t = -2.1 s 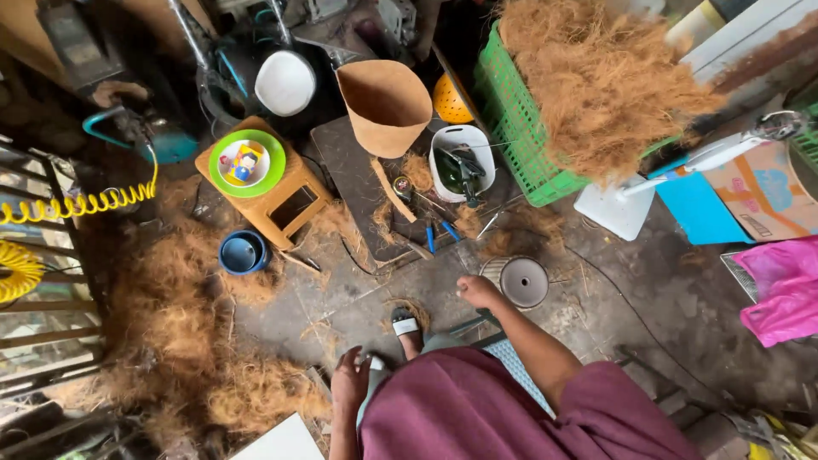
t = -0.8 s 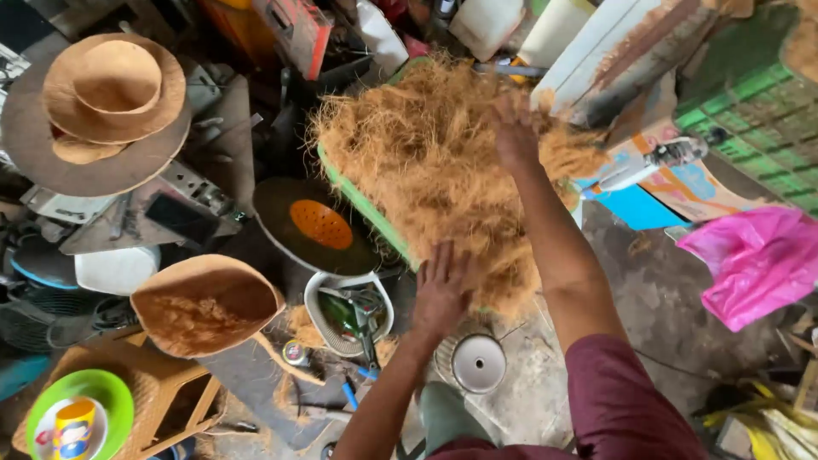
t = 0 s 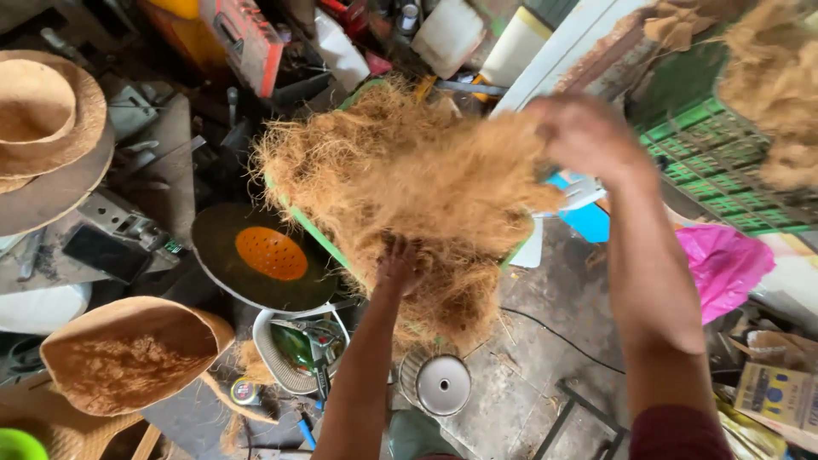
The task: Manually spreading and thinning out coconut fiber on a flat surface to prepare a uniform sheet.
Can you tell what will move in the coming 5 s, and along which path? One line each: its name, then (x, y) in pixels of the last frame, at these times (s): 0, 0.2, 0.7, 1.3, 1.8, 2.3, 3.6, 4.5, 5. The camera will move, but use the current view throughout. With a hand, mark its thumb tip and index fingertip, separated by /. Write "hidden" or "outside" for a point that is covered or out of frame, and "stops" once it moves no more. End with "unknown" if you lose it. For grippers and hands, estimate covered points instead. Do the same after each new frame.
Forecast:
large handful of coconut fiber: (479, 160) (552, 123) (641, 237) (572, 271) outside outside outside outside outside
left hand: (427, 271)/(416, 242) (429, 244)/(412, 258) (442, 214)/(445, 181) (392, 324)/(348, 263) outside outside outside outside outside
right hand: (539, 131)/(523, 116) (607, 91)/(630, 100) (713, 230)/(681, 188) (608, 296)/(629, 252) outside outside outside outside outside

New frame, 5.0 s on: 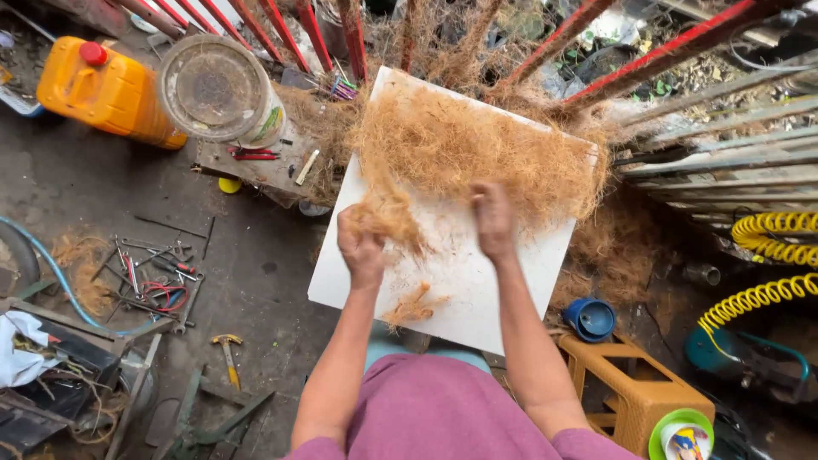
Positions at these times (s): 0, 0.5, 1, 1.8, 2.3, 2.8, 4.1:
large handful of coconut fiber: (387, 215) (411, 233) (378, 247) (414, 257) stops
left hand: (366, 209)/(368, 204) (409, 224)/(409, 211) (361, 239)/(356, 243) (488, 243)/(484, 237) (483, 237)/(477, 229) (482, 252)/(467, 253) (442, 203)/(435, 201)
right hand: (477, 189)/(466, 186) (434, 217)/(434, 233) (583, 185)/(571, 192) (659, 198)/(645, 193) (589, 221)/(613, 217) (490, 254)/(485, 257) (545, 210)/(543, 207)

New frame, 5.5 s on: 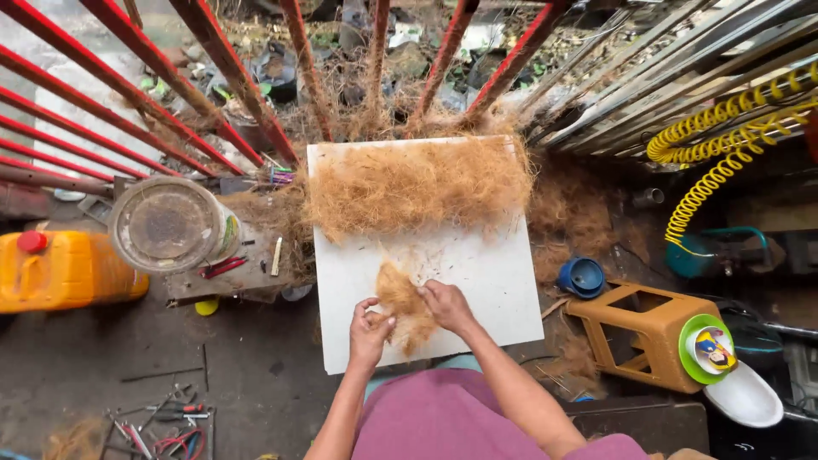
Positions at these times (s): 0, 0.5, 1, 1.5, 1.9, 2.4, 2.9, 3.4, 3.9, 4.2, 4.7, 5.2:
large handful of coconut fiber: (404, 302) (463, 286) (600, 199) (482, 251) (420, 249) (391, 218) (374, 218) (337, 183) (358, 201) (322, 194) (226, 252) (110, 300)
left hand: (394, 321)/(378, 302) (410, 325)/(407, 320) (380, 334)/(376, 332) (470, 261)/(440, 219) (411, 267)/(421, 269) (374, 236)/(370, 226) (357, 221)/(356, 215) (320, 189)/(320, 183) (372, 219)/(370, 214) (289, 199)/(292, 201) (204, 268)/(200, 270) (70, 353)/(59, 323)
right hand: (422, 291)/(425, 299) (497, 251)/(495, 260) (619, 195)/(607, 205) (493, 242)/(499, 258) (435, 242)/(433, 252) (433, 211)/(428, 224) (437, 219)/(432, 235) (469, 200)/(456, 209) (373, 239)/(389, 254) (411, 222)/(419, 243) (369, 141)/(367, 158) (349, 161)/(360, 169)

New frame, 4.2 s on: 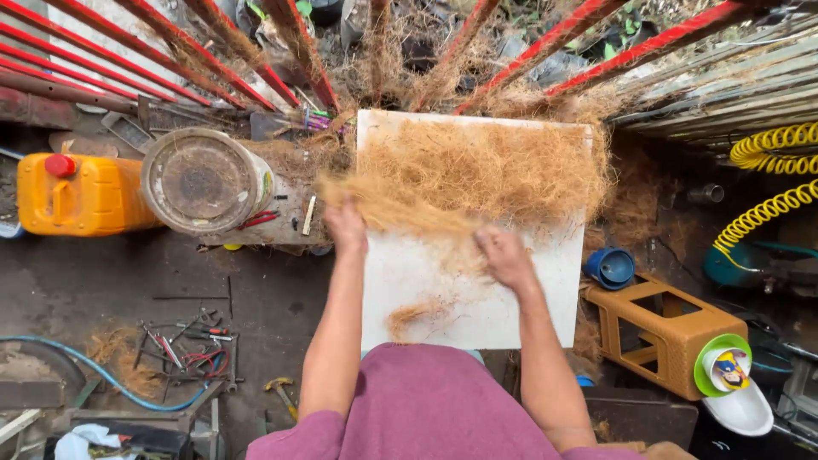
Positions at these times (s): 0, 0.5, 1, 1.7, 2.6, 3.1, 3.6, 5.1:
large handful of coconut fiber: (390, 208) (275, 244) (168, 329) (456, 249) (500, 247) (474, 190) hidden hidden
left hand: (342, 185)/(343, 186) (245, 244)/(239, 242) (121, 357)/(107, 324) (441, 248)/(436, 239) (466, 243)/(445, 220) (438, 186)/(418, 177) (474, 199)/(464, 183) (517, 225)/(543, 207)
right hand: (475, 234)/(479, 258) (442, 130)/(434, 146) (407, 134)/(417, 143) (499, 248)/(492, 250) (629, 237)/(612, 241) (552, 173)/(549, 172) (564, 193)/(576, 176) (585, 209)/(590, 208)

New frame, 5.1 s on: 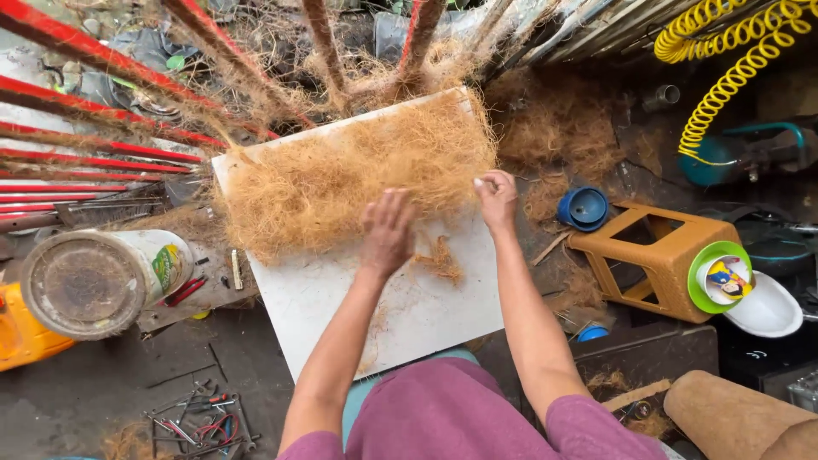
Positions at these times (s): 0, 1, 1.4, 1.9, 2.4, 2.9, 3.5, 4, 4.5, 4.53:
small coconut fiber tuft: (441, 262) (438, 258) (408, 278) (391, 283) (375, 305) (372, 299) (369, 310) (377, 326) (382, 304) (384, 304)
left hand: (403, 227)/(418, 201) (379, 253)/(381, 236) (407, 296)/(397, 280) (350, 301)/(334, 290) (334, 312)/(318, 300) (345, 312)/(322, 300) (347, 310)/(324, 307) (322, 306)/(302, 300) (341, 280)/(383, 250) (353, 282)/(389, 253)
right hand: (476, 182)/(481, 179) (450, 260)/(458, 238) (423, 289)/(422, 275) (430, 262)/(432, 242) (398, 306)/(388, 284) (396, 302)/(394, 285) (383, 328)/(389, 313) (399, 353)/(412, 342) (428, 350)/(418, 351) (430, 348)/(420, 350)

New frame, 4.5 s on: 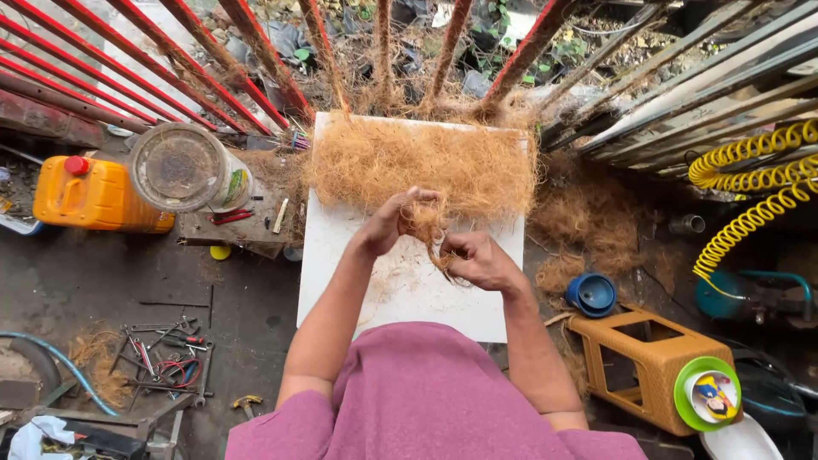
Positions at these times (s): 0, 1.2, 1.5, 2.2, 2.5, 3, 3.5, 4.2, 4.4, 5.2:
small coconut fiber tuft: (428, 226) (525, 313) (596, 277) hidden hidden hidden hidden hidden hidden hidden
small coconut fiber tuft: (359, 299) (359, 299) (359, 299) (357, 281) (392, 271) (426, 275) (397, 292) (463, 309) (479, 289) hidden
left hand: (418, 193)/(444, 194) (450, 152)/(441, 128) (442, 164)/(437, 141) (356, 299)/(342, 275) (386, 276)/(377, 265) (375, 268)/(368, 250) (391, 279)/(394, 277) (319, 263)/(322, 263) (365, 292)/(359, 266) (430, 172)/(424, 162)
right hand: (452, 271)/(445, 267) (532, 315)/(521, 314) (595, 285)/(594, 278) (505, 245)/(504, 227) (386, 286)/(400, 258) (435, 262)/(436, 258) (414, 284)/(408, 275) (455, 298)/(458, 287) (474, 279)/(481, 271) (512, 195)/(517, 188)

